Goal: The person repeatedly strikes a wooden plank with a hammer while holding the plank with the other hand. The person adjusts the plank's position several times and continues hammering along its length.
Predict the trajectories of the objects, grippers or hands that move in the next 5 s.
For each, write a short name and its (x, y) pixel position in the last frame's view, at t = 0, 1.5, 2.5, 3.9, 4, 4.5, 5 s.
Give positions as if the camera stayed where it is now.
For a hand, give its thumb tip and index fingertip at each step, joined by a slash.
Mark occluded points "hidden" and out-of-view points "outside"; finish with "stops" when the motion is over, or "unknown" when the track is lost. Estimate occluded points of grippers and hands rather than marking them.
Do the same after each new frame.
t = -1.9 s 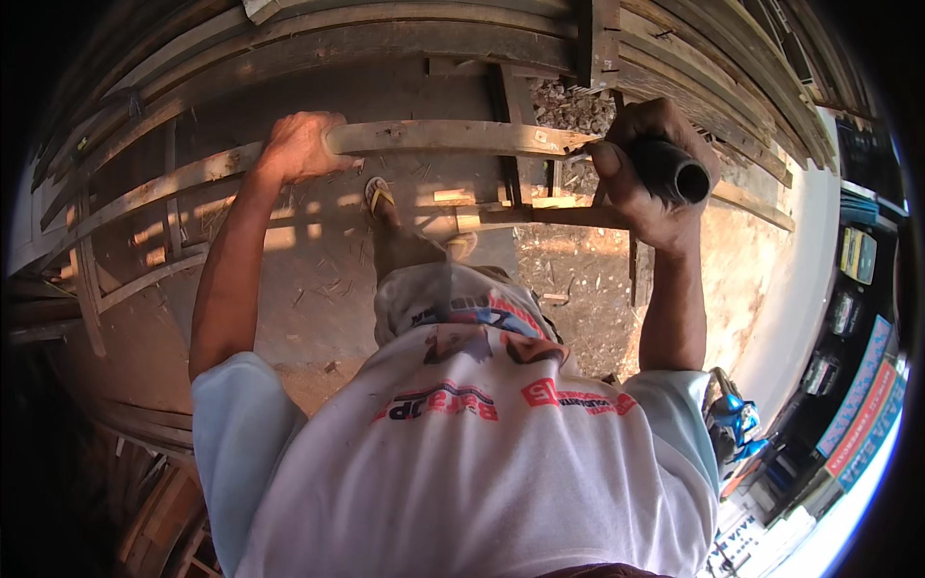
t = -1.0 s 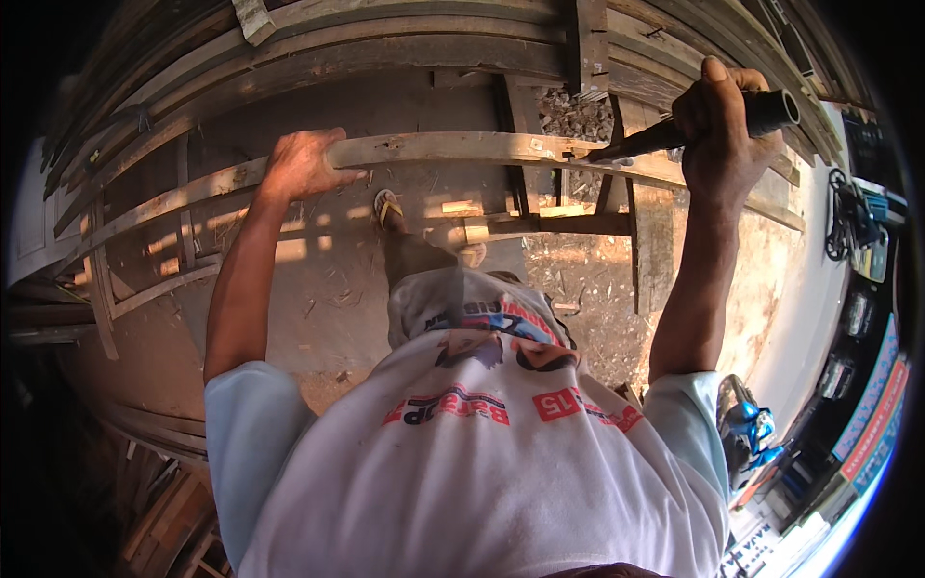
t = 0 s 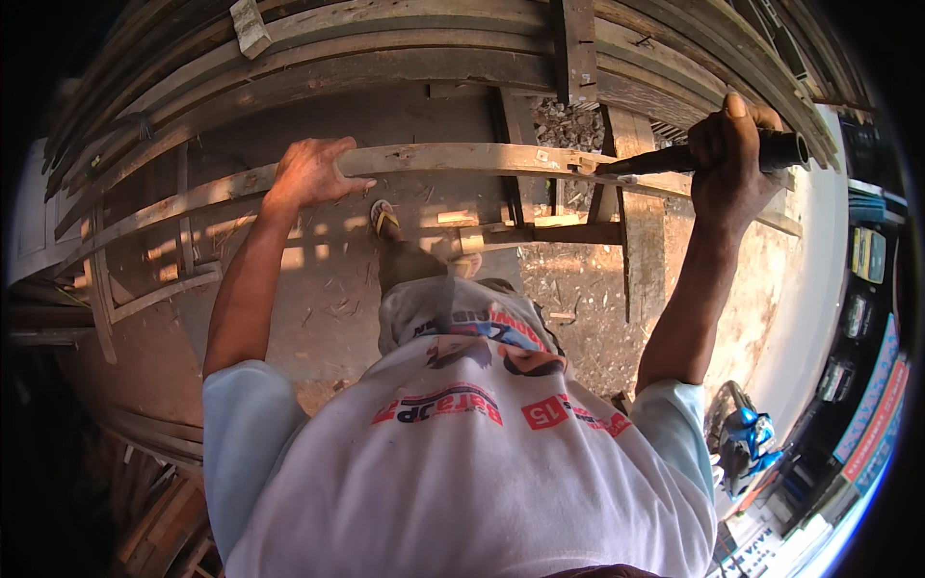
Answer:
claw hammer with wrapped handle: (676, 159) (544, 258) (116, 178) (181, 153) (152, 188) (194, 150) (163, 117)
long wooden plank: (448, 156) (302, 172) (238, 182) (261, 178) (177, 213) (259, 173) (259, 174)
left hand: (367, 185)/(350, 150) (370, 245)/(353, 200) (249, 195)/(223, 167) (265, 194)/(240, 166) (253, 200)/(230, 172) (260, 196)/(235, 167) (261, 191)/(235, 165)
right hand: (725, 102)/(721, 131) (629, 227)/(633, 226) (101, 197)/(112, 170) (153, 110)/(167, 113) (177, 95)/(195, 103) (170, 75)/(184, 75) (150, 91)/(158, 96)

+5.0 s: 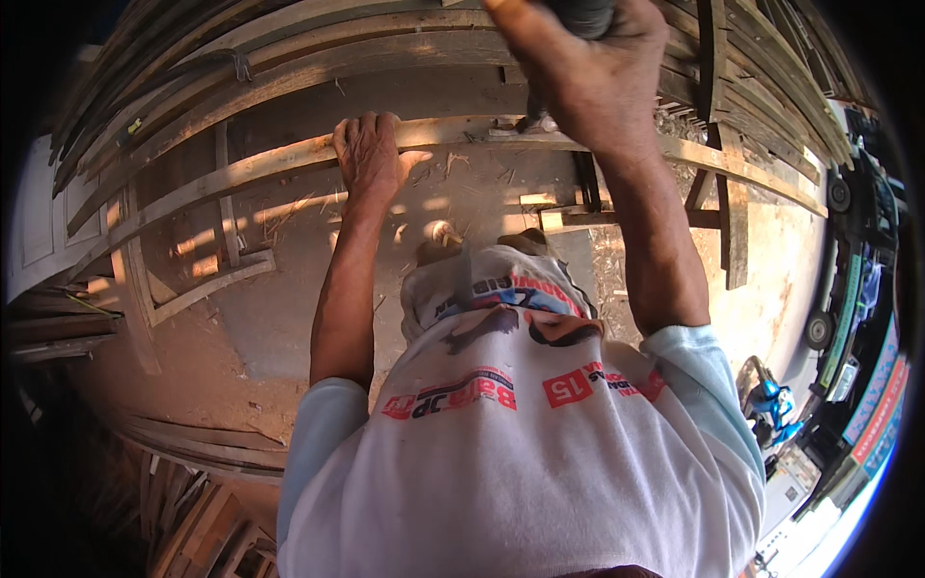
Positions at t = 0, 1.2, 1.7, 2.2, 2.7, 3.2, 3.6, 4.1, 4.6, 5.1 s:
claw hammer with wrapped handle: (575, 22) (631, 93) (714, 154) (698, 181) (563, 215) (525, 188) (484, 155) (545, 137) (562, 182) (539, 174)
long wooden plank: (441, 131) (453, 142) (616, 132) (470, 130) (444, 134) (443, 123) (425, 123) (437, 118) (441, 109) (431, 120)
left hand: (425, 153)/(392, 119) (420, 164)/(389, 129) (439, 143)/(422, 103) (460, 95)/(461, 71) (411, 166)/(404, 130) (414, 155)/(414, 111) (418, 157)/(413, 110) (423, 145)/(420, 109) (431, 138)/(421, 92) (430, 145)/(417, 107)
right hand: outside (711, 27)/(712, 66) (725, 129)/(712, 135) (697, 158)/(689, 162) (528, 264)/(589, 220) (496, 282)/(528, 220) (474, 221)/(478, 190) (496, 217)/(538, 194) (519, 207)/(520, 219) (497, 199)/(499, 210)

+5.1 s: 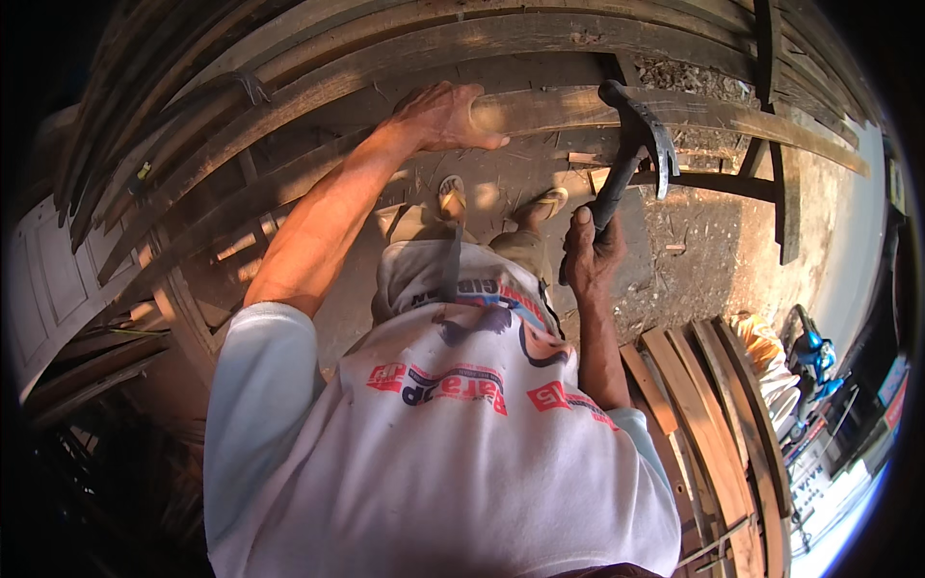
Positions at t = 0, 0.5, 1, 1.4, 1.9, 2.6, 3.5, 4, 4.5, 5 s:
claw hammer with wrapped handle: (619, 176) (617, 197) (537, 148) (540, 145) (574, 153) (622, 223) (612, 173) (636, 192) (622, 178) (652, 176)
long wooden plank: (491, 114) (495, 111) (518, 109) (513, 109) (509, 115) (500, 117) (500, 121) (500, 125) (503, 121) (507, 148)
left hand: (496, 145)/(469, 97) (499, 143)/(475, 118) (495, 138)/(478, 107) (493, 137)/(482, 105) (496, 148)/(466, 105) (502, 149)/(476, 119) (501, 152)/(476, 118) (503, 153)/(478, 116) (505, 153)/(478, 115) (505, 174)/(488, 134)
right hand: (579, 206)/(579, 213) (569, 197)/(567, 198) (527, 168)/(538, 178) (530, 169)/(540, 175) (550, 181)/(549, 194) (573, 191)/(572, 195) (566, 190)/(570, 198) (587, 194)/(581, 195) (571, 188)/(573, 194) (634, 215)/(652, 173)

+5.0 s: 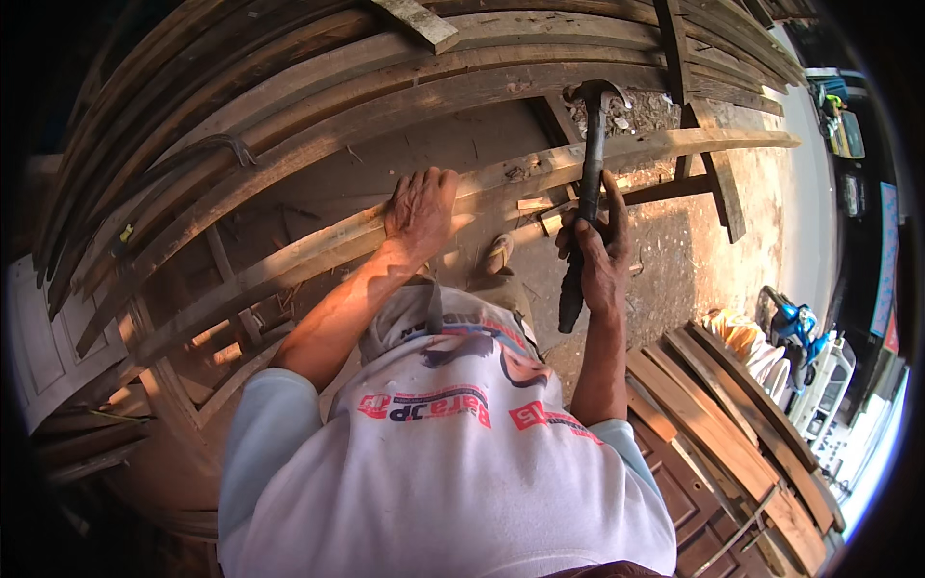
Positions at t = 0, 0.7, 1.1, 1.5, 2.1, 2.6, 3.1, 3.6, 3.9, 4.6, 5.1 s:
claw hammer with wrapped handle: (591, 185) (668, 191) (637, 186) (440, 153) (408, 203) (407, 237) (416, 233) (419, 192) (380, 184) (428, 204) (400, 165)
long wooden plank: (465, 192) (462, 193) (455, 192) (391, 216) (330, 244) (328, 249) (322, 257) (379, 227) (371, 236) (370, 247) (391, 230)
left hand: (467, 216)/(448, 182) (455, 214)/(439, 192) (450, 210)/(441, 192) (464, 207)/(449, 176) (414, 234)/(387, 213) (397, 230)/(388, 216) (397, 237)/(382, 218) (351, 262)/(318, 233) (355, 263)/(321, 236) (353, 268)/(316, 248) (353, 265)/(318, 246)
right hand: (583, 219)/(591, 184) (660, 194)/(661, 162) (638, 137)/(628, 142) (422, 189)/(425, 150) (408, 244)/(414, 219) (403, 260)/(407, 239) (414, 255)/(419, 233) (401, 228)/(411, 200) (369, 212)/(383, 178) (363, 235)/(373, 204) (381, 196)/(397, 158)

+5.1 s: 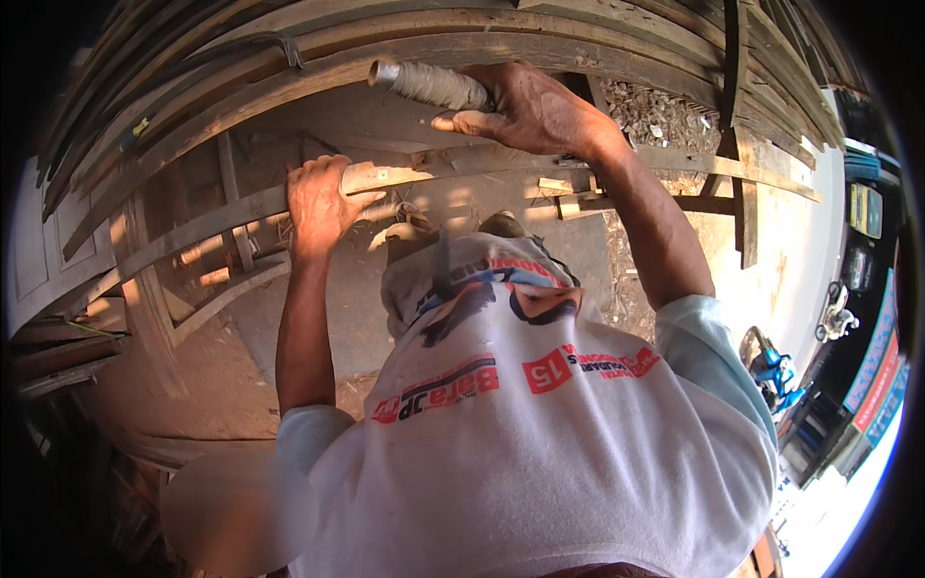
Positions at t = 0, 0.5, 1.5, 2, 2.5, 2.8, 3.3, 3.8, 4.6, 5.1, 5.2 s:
claw hammer with wrapped handle: (470, 94) (578, 81) (629, 117) (641, 136) (542, 94) (455, 120) (626, 106) (577, 118) (623, 131) (597, 160) (607, 176)
long wooden plank: (426, 166) (427, 167) (420, 170) (417, 172) (418, 176) (405, 186) (426, 172) (422, 161) stops
left hand: (378, 194)/(346, 167) (380, 195)/(351, 166) (384, 197)/(360, 173) (381, 199)/(359, 172) (379, 205)/(359, 175) (373, 209)/(350, 182) (375, 203)/(348, 174) (367, 198)/(336, 161) stops
right hand: (445, 117)/(465, 88) (508, 3)/(527, 30) (633, 36)/(642, 58) (666, 51)/(683, 65) (505, 88)/(534, 87) (441, 127)/(458, 98) (616, 34)/(652, 30) (748, 87)/(623, 33) (811, 102)/(738, 96) (789, 74)/(680, 96) (807, 140)/(713, 140)

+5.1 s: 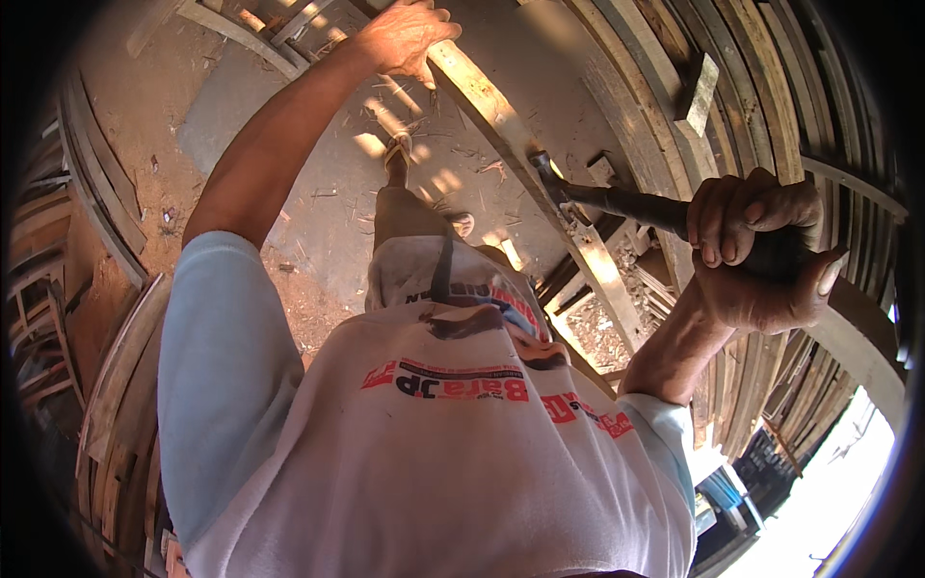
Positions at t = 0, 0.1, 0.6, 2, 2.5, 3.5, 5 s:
claw hammer with wrapped handle: (653, 211) (646, 231) (627, 127) (679, 327) (601, 323) (572, 293) (517, 294)
long wooden plank: (488, 108) (484, 110) (492, 108) (526, 156) (526, 156) (498, 142) (486, 137)
left hand: (424, 85)/(449, 31) (419, 87)/(442, 31) (431, 84)/(453, 37) (509, 197)/(546, 134) (581, 265)/(609, 269) (459, 111)/(479, 103) (456, 111)/(475, 110)
right hand: (842, 299)/(764, 234) (815, 354)/(753, 288) unknown

